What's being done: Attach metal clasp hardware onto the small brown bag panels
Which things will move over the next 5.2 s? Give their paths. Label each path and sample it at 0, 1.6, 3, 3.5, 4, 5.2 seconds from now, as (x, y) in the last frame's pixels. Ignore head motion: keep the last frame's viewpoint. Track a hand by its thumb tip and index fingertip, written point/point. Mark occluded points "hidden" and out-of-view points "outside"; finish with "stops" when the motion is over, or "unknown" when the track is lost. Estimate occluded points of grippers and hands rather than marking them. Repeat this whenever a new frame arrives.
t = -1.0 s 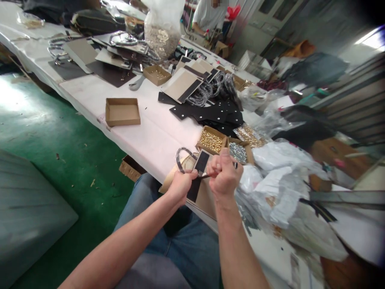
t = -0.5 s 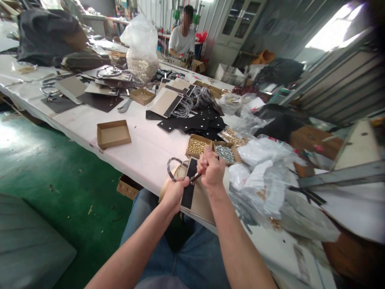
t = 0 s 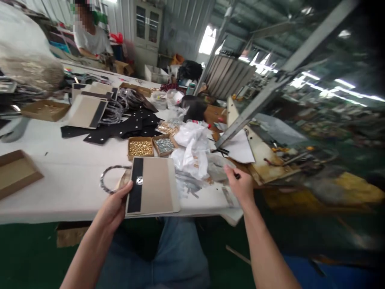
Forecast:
small brown bag panel with handle: (152, 186) (114, 216) outside (123, 237) (145, 252) (128, 236)
black screwdriver: (236, 175) hidden (222, 195) stops
left hand: (135, 185)/(139, 181) (86, 281)/(103, 252) outside unknown

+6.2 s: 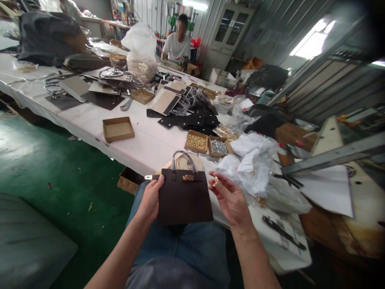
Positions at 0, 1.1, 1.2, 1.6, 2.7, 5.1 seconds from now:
small brown bag panel with handle: (185, 197) (176, 203) (175, 203) (175, 204) (183, 198) (185, 193)
small gold clasp fitting: (215, 181) (176, 182) (175, 181) (173, 182) (170, 184) (163, 185)
left hand: (165, 176)/(169, 180) (163, 179)/(169, 187) (163, 179)/(169, 187) (162, 180)/(167, 191) (165, 185)/(170, 194) (169, 183)/(166, 174)
right hand: (216, 183)/(217, 175) (179, 182)/(180, 179) (178, 182)/(179, 180) (176, 183)/(176, 180) (173, 183)/(169, 185) (265, 180)/(261, 179)

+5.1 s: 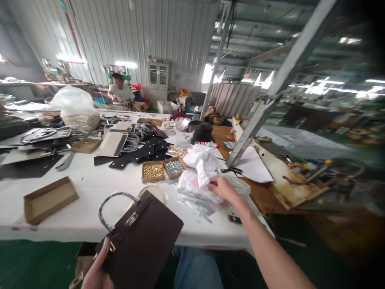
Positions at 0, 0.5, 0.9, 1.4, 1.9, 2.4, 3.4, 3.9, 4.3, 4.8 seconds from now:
small brown bag panel with handle: (143, 241) (141, 204) (146, 238) (134, 260) (130, 263) (135, 248) (140, 251) (144, 252) (143, 262) (134, 276)
small gold clasp fitting: (112, 247) (105, 247) (99, 247) (101, 250) (102, 254) (106, 241) (114, 247) (114, 250) (113, 253) (106, 261)
small gold clasp fitting: hidden hidden hidden (135, 238) (149, 206) (144, 203) (151, 210) (153, 215) (154, 219) (151, 227)
left hand: (117, 242)/(117, 228) (78, 183)/(109, 176) (118, 224)/(130, 220) (119, 236)/(123, 232) (108, 246)/(114, 239) (114, 241)/(121, 233) (122, 239)/(126, 241) (128, 244)/(131, 231) (115, 252)/(122, 244) (110, 260)/(119, 248)

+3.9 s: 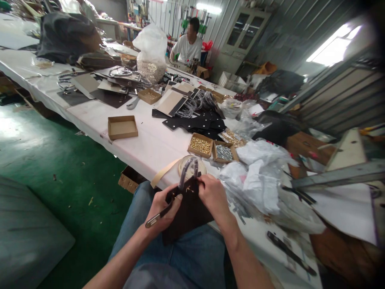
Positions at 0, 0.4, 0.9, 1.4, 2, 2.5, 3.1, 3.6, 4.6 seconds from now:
small brown bag panel with handle: (188, 209) (187, 215) (182, 221) (180, 226) (173, 226) (158, 211) (186, 210) (208, 260) (198, 182)
small gold clasp fitting: (165, 191) (164, 193) (162, 196) (158, 197) (149, 197) (139, 196) hidden hidden hidden
small gold clasp fitting: (203, 185) (207, 191) (207, 196) hidden hidden hidden hidden hidden hidden
left hand: (181, 195)/(183, 187) (172, 194)/(174, 191) (172, 199)/(173, 193) (153, 187)/(167, 189) (152, 198)/(154, 194) (129, 195)/(138, 183) (175, 225)/(171, 187) outside/(176, 210) (185, 164)/(178, 171)
right hand: (201, 181)/(197, 184) (205, 193)/(221, 179) (207, 197)/(205, 190) (202, 196)/(201, 191) (189, 191)/(191, 187) (162, 220)/(184, 192) (180, 222)/(183, 198) (244, 246)/(232, 224) (210, 161)/(210, 161)

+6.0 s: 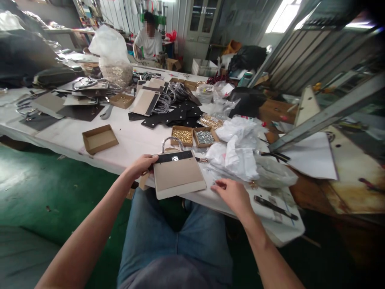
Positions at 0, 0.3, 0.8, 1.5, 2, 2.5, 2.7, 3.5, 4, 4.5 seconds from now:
small brown bag panel with handle: (179, 174) (177, 174) (175, 175) stops
small silver backing plate: (212, 188) (211, 185) (210, 185) (153, 160) stops
left hand: (161, 158)/(158, 164) (161, 161)/(158, 164) (158, 162)/(153, 165) (158, 163)/(152, 166) (159, 162)/(154, 166) (158, 163)/(154, 165) stops
right hand: (213, 187)/(215, 185) (212, 186)/(213, 183) (211, 183)/(212, 182) (159, 163)/(157, 160) stops

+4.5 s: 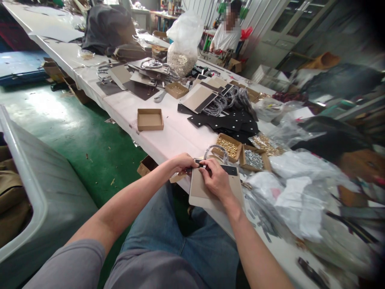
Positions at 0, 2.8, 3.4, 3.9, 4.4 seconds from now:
small brown bag panel with handle: (214, 189) (221, 176) (214, 190) stops

